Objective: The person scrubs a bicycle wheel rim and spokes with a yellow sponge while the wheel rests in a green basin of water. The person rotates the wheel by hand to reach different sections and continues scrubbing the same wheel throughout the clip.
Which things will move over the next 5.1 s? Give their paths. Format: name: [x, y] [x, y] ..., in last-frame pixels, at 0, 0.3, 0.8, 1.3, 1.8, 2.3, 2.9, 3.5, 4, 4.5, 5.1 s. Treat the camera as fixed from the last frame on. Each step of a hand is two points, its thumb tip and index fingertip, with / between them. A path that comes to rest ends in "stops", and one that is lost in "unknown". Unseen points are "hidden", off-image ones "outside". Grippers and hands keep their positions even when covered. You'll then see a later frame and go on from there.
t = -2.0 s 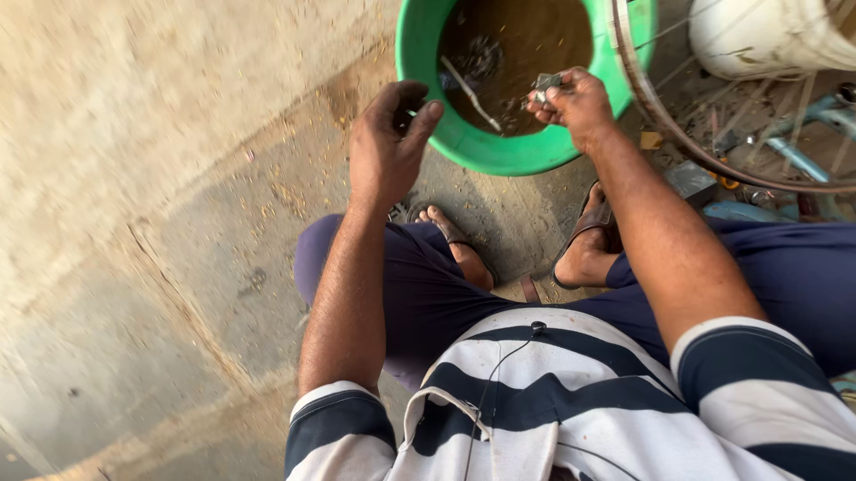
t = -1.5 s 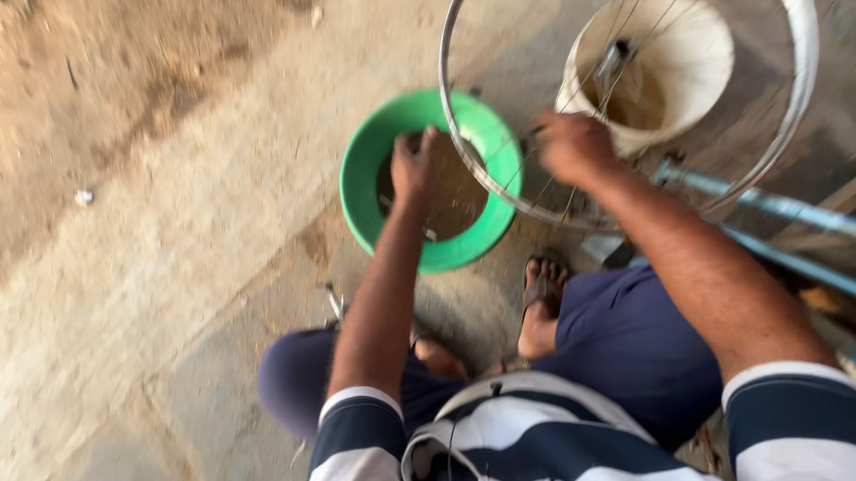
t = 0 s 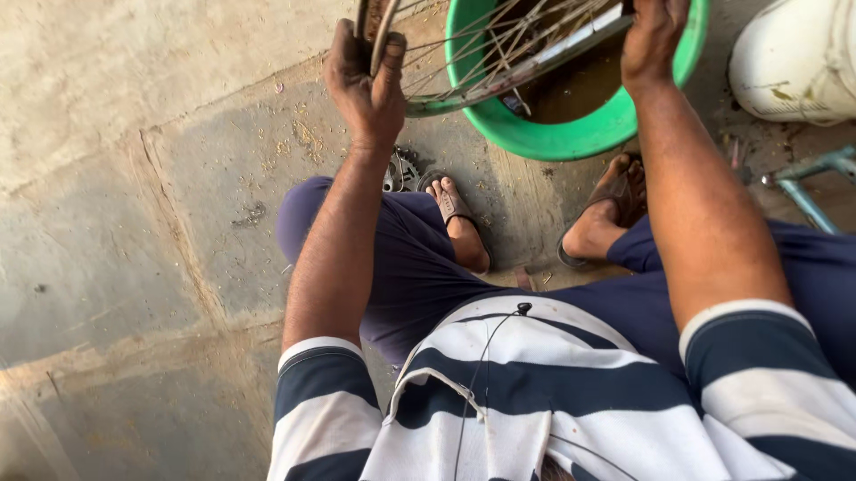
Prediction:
spoked metal bicycle wheel: [498, 40] [479, 43] [475, 41] [486, 42] [498, 29] outside outside outside [494, 11] [486, 18] [487, 20]
small yellow and grey scrubbing pad: hidden [649, 44] [605, 63] [579, 84] [587, 66] [582, 86] [558, 88] [565, 89] [556, 49] [572, 39] [558, 60]
left hand: [397, 35]/[379, 49] [360, 6]/[351, 7] [336, 28]/[323, 17] [387, 75]/[349, 26] [376, 118]/[342, 41] [472, 105]/[372, 6] [422, 91]/[338, 20] outside outside outside outside
right hand: outside [649, 32]/[642, 31] [592, 89]/[595, 77] [591, 104]/[584, 96] [580, 94]/[578, 71] [581, 89]/[582, 74] [558, 93]/[560, 85] [563, 83]/[566, 76] [557, 46]/[572, 42] [561, 42]/[571, 49] [561, 52]/[583, 46]

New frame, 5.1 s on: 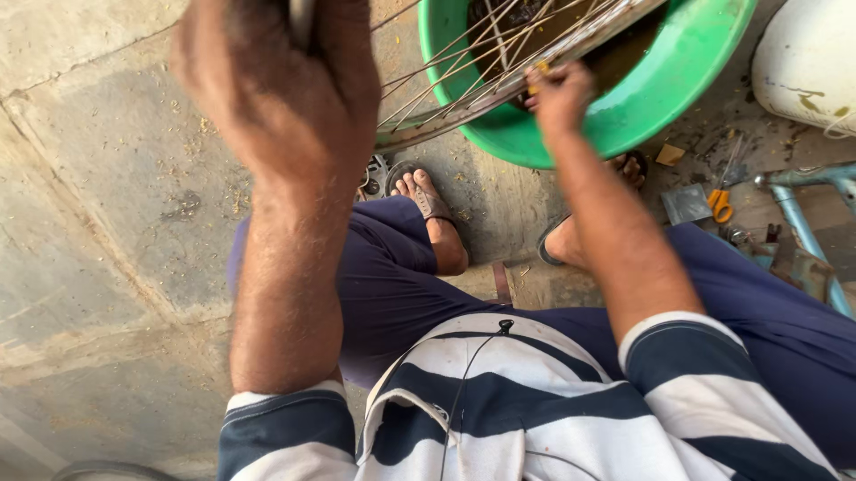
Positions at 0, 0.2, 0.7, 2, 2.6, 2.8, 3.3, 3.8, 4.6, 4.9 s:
spoked metal bicycle wheel: [475, 51] [475, 48] [474, 54] [485, 50] [517, 27] [496, 38] [494, 41] [498, 42] [514, 42] [518, 39]
left hand: outside outside outside outside outside outside outside outside outside [383, 2]/outside
right hand: [542, 65]/[564, 60] [533, 60]/[557, 62] [540, 57]/[549, 66] [543, 59]/[554, 72] [546, 52]/[546, 59] [550, 53]/[549, 66] [546, 65]/[563, 66] [552, 64]/[561, 68] [540, 65]/[546, 66] [533, 68]/[537, 70]

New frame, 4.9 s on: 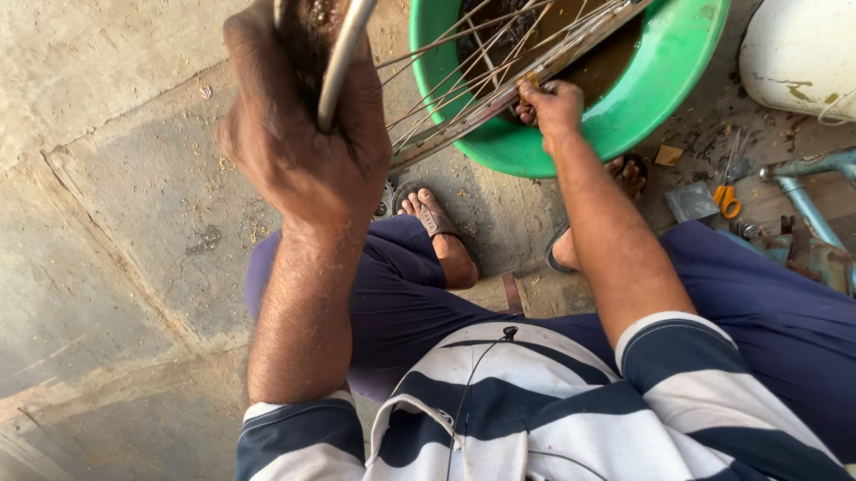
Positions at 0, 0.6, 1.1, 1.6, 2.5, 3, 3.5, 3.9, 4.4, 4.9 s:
spoked metal bicycle wheel: [475, 56] [456, 71] [430, 79] [426, 84] [419, 91] [446, 94] [719, 229] [571, 109] [462, 83] [451, 77]
small yellow and grey scrubbing pad: [530, 83] [542, 101] [505, 97] [520, 83] [522, 90] [516, 99] [672, 313] [580, 160] [531, 120] [556, 96]
left hand: [354, 33]/[298, 28] [347, 39]/outside [306, 38]/[281, 22] unknown
right hand: [525, 83]/[529, 85] [543, 91]/[547, 89] [514, 85]/[519, 86] [515, 84]/[526, 87] [516, 98]/[525, 96] [513, 101]/[528, 100] [668, 292]/[669, 298] [586, 145]/[588, 150] [523, 106]/[525, 107] [546, 98]/[552, 91]

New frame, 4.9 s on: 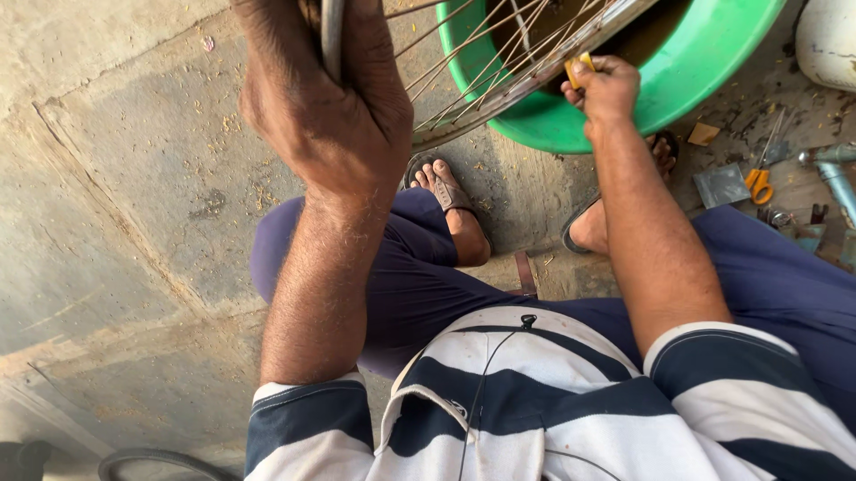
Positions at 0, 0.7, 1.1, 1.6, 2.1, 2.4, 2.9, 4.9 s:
spoked metal bicycle wheel: [495, 47] [496, 53] [482, 66] [481, 72] [482, 68] [482, 65] [473, 67] hidden
small yellow and grey scrubbing pad: [578, 69] [552, 65] [554, 68] [547, 74] [570, 66] [582, 62] [556, 66] [551, 74]
left hand: outside outside outside/[347, 28] [367, 4]/[349, 40] unknown
right hand: [567, 71]/[574, 63] [538, 62]/[558, 56] [546, 69]/[558, 69] [542, 66]/[554, 71] [570, 82]/[577, 73] [568, 64]/[571, 56] [549, 60]/[564, 61] [551, 71]/[558, 70]

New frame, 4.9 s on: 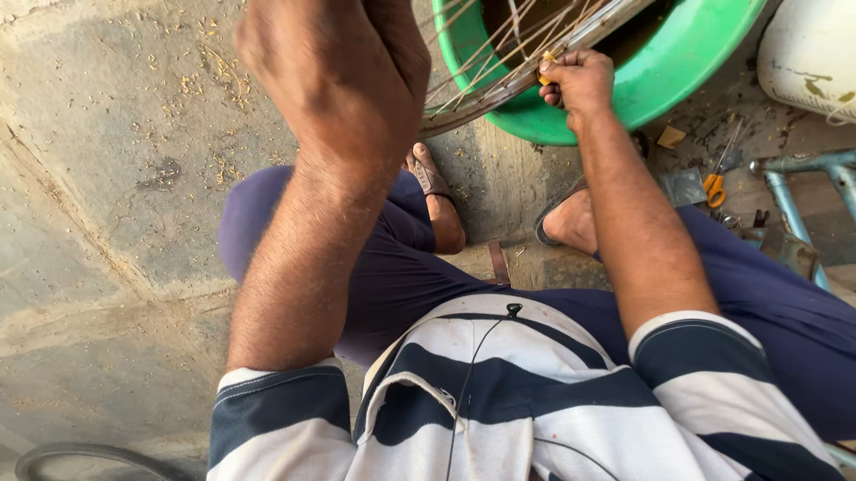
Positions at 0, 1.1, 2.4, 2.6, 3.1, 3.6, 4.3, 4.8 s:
small yellow and grey scrubbing pad: [547, 69] [550, 57] [542, 53] [560, 67] [542, 53] [574, 72] [574, 64] [573, 23]
right hand: [547, 66]/[554, 65] [559, 55]/[580, 43] [549, 40]/[554, 44] [549, 42]/[551, 42] [545, 38]/[550, 48] [573, 68]/[574, 60] [570, 61]/[578, 52] [573, 17]/[588, 21]

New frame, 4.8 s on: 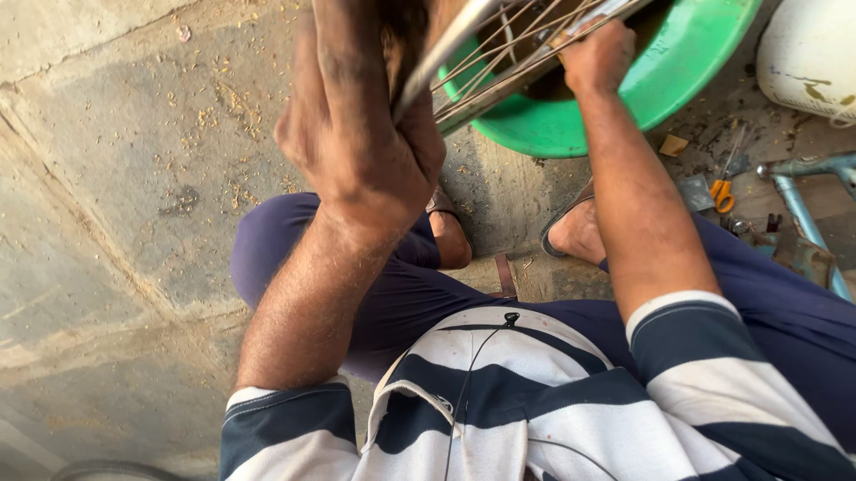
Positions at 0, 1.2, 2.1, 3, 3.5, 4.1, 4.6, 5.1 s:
spoked metal bicycle wheel: [508, 33] [547, 34] outside [531, 20] [521, 42] [518, 45] [516, 36] [502, 43]
small yellow and grey scrubbing pad: [560, 43] [551, 81] hidden [566, 67] [568, 70] [570, 68] [570, 47] [570, 53]
left hand: [408, 66]/outside [407, 65]/outside [379, 28]/outside [389, 15]/outside [392, 25]/outside [390, 30]/outside [391, 28]/outside [391, 15]/outside
right hand: [560, 37]/[575, 40] [565, 49]/[585, 51] [583, 78]/[579, 68] [571, 65]/[583, 53] [558, 71]/[569, 66] [573, 63]/[578, 53] [574, 46]/[580, 40] [572, 48]/[569, 49]

